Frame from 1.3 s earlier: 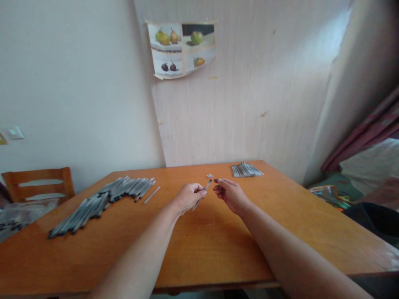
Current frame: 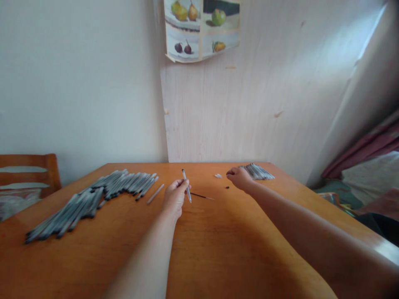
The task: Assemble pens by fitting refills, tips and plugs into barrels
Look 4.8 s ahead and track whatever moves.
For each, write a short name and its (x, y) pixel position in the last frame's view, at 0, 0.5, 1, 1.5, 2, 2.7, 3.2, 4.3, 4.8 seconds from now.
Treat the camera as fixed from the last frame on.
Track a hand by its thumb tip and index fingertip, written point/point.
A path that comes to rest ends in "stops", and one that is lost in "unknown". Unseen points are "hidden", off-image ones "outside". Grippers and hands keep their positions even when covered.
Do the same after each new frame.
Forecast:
small clear pen tip: (217, 176) hidden hidden hidden hidden (201, 185) (196, 192) (197, 189) (198, 189)
left hand: (190, 180)/(189, 183) (191, 180)/(189, 183) (190, 180)/(188, 183) (190, 180)/(189, 183) (189, 180)/(188, 183) (183, 176)/(181, 179) (179, 175)/(175, 179) (184, 177)/(180, 182) (185, 178)/(181, 182)
right hand: (229, 176)/(227, 178) (219, 177)/(217, 178) (218, 176)/(217, 177) (218, 179)/(217, 179) (215, 182)/(214, 182) (203, 185)/(204, 184) (198, 193)/(198, 193) stops

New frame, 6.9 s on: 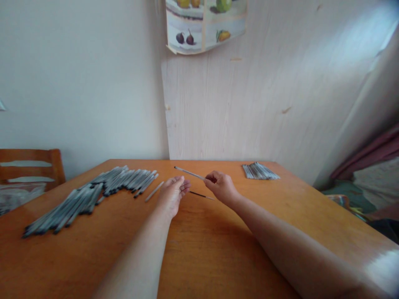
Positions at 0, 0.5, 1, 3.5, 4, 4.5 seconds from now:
clear pen with black end plug: (191, 174) (214, 163) (254, 166) hidden hidden hidden
clear pen barrel: (154, 192) (154, 192) (154, 192) (154, 192) (157, 189) (160, 185)
left hand: (185, 178)/(183, 180) (188, 179)/(185, 180) (188, 181)/(185, 181) (185, 180)/(183, 181) (163, 176)/(163, 176) (160, 184)/(159, 182)
right hand: (206, 180)/(206, 183) (223, 170)/(223, 172) (256, 171)/(257, 174) unknown

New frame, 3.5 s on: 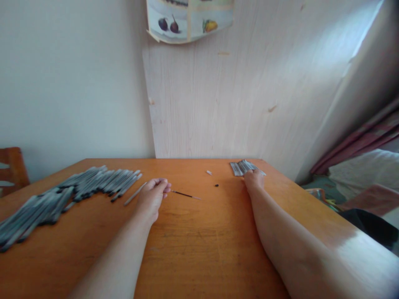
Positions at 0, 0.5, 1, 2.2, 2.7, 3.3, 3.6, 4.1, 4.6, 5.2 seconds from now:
clear pen barrel: (135, 194) (139, 191) (142, 187) (152, 188) (174, 184) (170, 181) (166, 184) (165, 189) (172, 196) (168, 188)
thin black ink refill: (186, 195) (186, 195) (186, 195) (186, 195) (186, 195) (186, 195) (186, 195) (187, 195) (187, 188) (179, 181)
left hand: (169, 181)/(167, 182) (145, 177)/(145, 177) (142, 185)/(141, 184) (147, 193)/(150, 189) (176, 186)/(176, 182) (173, 178)/(174, 179) (167, 175)/(168, 179) (169, 178)/(171, 183) (179, 185)/(179, 188) (170, 177)/(173, 179)

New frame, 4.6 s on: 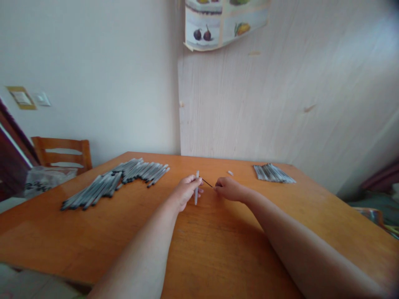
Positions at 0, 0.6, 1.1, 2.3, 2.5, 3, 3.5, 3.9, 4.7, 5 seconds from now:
clear pen barrel: (196, 189) (194, 181) (199, 180) (204, 183) (205, 183) (206, 184) (204, 184) (203, 185) (202, 188) (203, 188)
thin black ink refill: (209, 184) (204, 176) (218, 159) (219, 166) (220, 166) (220, 167) (210, 177) hidden hidden hidden
left hand: (202, 179)/(202, 183) (196, 172)/(198, 173) (205, 179)/(206, 180) (209, 185)/(211, 187) stops
right hand: (216, 190)/(218, 195) (208, 179)/(208, 177) (232, 152)/(231, 152) (231, 152)/(230, 149) (231, 152)/(229, 150) (230, 153)/(234, 152) (214, 171)/(214, 172) (213, 174)/(211, 177) (239, 188)/(236, 187) (239, 185)/(238, 186)

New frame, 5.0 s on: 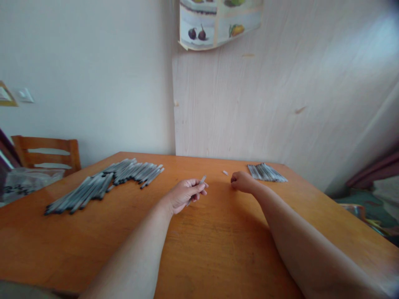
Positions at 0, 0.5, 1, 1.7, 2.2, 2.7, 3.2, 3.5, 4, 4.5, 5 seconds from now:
small black end plug: (232, 184) (215, 175) (211, 177) (210, 179) stops
right hand: (233, 185)/(232, 186) (217, 177)/(214, 175) (214, 180)/(211, 176) (213, 181)/(211, 178) (215, 183)/(211, 181) (214, 183)/(210, 180) (212, 183)/(212, 184) (210, 180)/(216, 186) (210, 176)/(213, 181) (207, 178)/(216, 187) (209, 179)/(214, 185)

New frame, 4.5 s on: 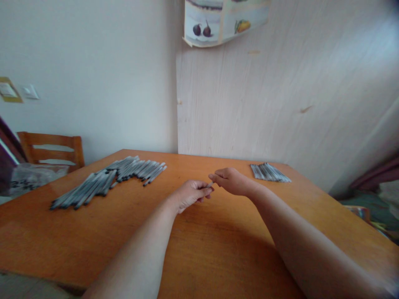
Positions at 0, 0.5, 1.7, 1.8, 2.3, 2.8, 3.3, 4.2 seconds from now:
clear pen barrel: (206, 188) (206, 187) (206, 187) (206, 187) (204, 191) (204, 191) (207, 187) (197, 182)
small black end plug: (213, 181) (213, 180) (213, 180) (213, 180) (214, 179) (217, 177) (217, 177) (203, 166)
left hand: (213, 190)/(213, 193) (213, 189)/(213, 191) (212, 189)/(213, 192) (212, 189)/(213, 192) (211, 186)/(213, 190) (209, 182)/(213, 190) (212, 188)/(210, 193) (202, 179)/(202, 182)
right hand: (210, 177)/(219, 186) (212, 178)/(218, 184) (213, 178)/(218, 184) (213, 178)/(219, 185) (214, 175)/(220, 183) (216, 172)/(221, 180) (215, 173)/(222, 180) (229, 173)/(230, 167)

